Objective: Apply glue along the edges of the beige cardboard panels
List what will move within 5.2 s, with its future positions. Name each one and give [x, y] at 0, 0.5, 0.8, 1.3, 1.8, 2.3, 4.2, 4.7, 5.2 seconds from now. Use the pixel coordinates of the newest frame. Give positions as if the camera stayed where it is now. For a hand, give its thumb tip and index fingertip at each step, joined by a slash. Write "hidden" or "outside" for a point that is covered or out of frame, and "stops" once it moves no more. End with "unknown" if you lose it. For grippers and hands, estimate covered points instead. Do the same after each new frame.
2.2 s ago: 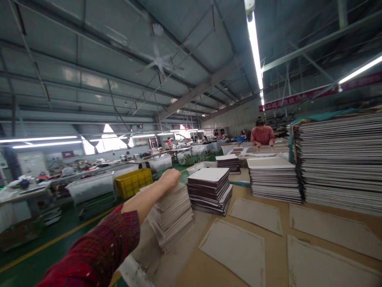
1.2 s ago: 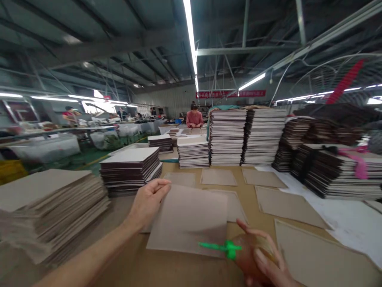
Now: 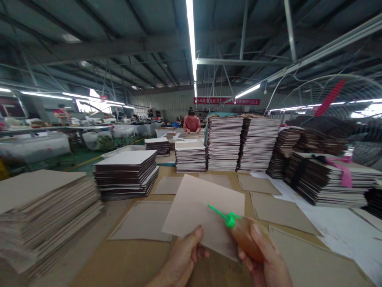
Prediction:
beige cardboard panel: [206, 214] [212, 214] [216, 214] [218, 213] [220, 213] [221, 215] hidden hidden [222, 223]
glue bottle with green nozzle: [247, 237] [225, 237] [223, 241] [225, 244] [228, 234] [229, 233] [245, 205] [255, 210] [270, 215]
right hand: [252, 228]/[247, 223] [221, 230]/[230, 223] [219, 238]/[228, 227] [220, 241]/[228, 228] [225, 236]/[230, 223] [227, 231]/[232, 216] [241, 205]/[248, 192] [249, 209]/[254, 198] [267, 214]/[272, 204]

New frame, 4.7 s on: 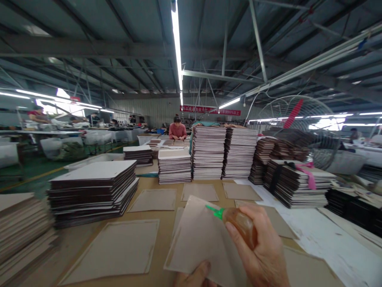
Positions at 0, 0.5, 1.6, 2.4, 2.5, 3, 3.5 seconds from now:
beige cardboard panel: hidden [207, 241] [204, 237] [203, 235] [201, 237] [199, 233] [196, 231]
glue bottle with green nozzle: [240, 225] [254, 229] [282, 242] [280, 245] [280, 248] [286, 258] outside
right hand: [233, 224]/[239, 211] [251, 227]/[256, 216] [278, 238]/[285, 228] [276, 244]/[281, 233] [275, 245]/[280, 233] [282, 255]/[290, 244] outside/[278, 272]

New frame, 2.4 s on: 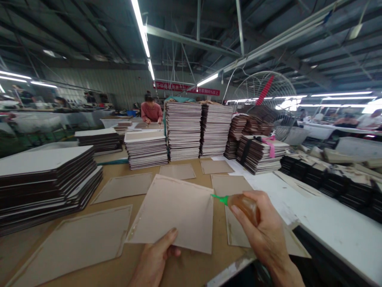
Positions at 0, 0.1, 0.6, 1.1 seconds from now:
glue bottle with green nozzle: [242, 208] [242, 210] [246, 217] [240, 243]
left hand: [176, 230]/[177, 226] [175, 229]/[175, 226] [174, 227]/[172, 224] [172, 226]/[168, 221]
right hand: [239, 208]/[244, 199] [238, 209]/[243, 198] [243, 216]/[250, 205] [236, 245]/[239, 229]

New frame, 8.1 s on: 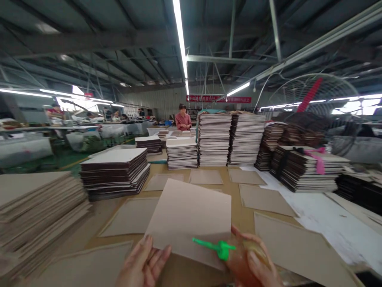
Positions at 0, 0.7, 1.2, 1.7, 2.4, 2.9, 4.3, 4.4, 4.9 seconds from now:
beige cardboard panel: [192, 221] [204, 221] [204, 220] [205, 220] [207, 219] [206, 218] [202, 229] stops
glue bottle with green nozzle: hidden hidden [204, 251] [200, 263] [202, 256] [203, 245] [218, 207] [216, 211] [215, 210]
left hand: [154, 240]/[154, 242] [191, 235]/[188, 233] [194, 236]/[200, 233] [197, 238]/[200, 236] [195, 239]/[201, 235] [195, 239]/[200, 235] [196, 239]/[195, 237] [196, 238]/[195, 235] unknown

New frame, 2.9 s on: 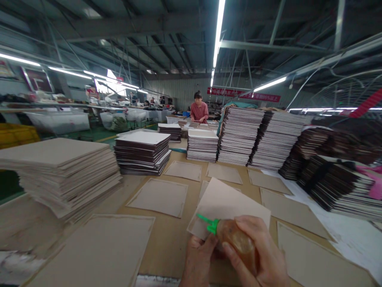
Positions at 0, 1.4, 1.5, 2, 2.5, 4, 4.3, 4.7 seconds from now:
beige cardboard panel: [230, 214] [224, 223] [223, 224] [226, 225] [228, 226] [229, 223] stops
glue bottle with green nozzle: [236, 242] [255, 208] [253, 211] [252, 210] [277, 217] [319, 246] [336, 256] [343, 260]
right hand: [233, 241]/[239, 224] [252, 207]/[259, 194] [251, 208]/[258, 196] [251, 211]/[258, 198] [271, 215]/[277, 202] [314, 244]/[321, 231] [329, 252]/[337, 241] [337, 255]/[346, 245]

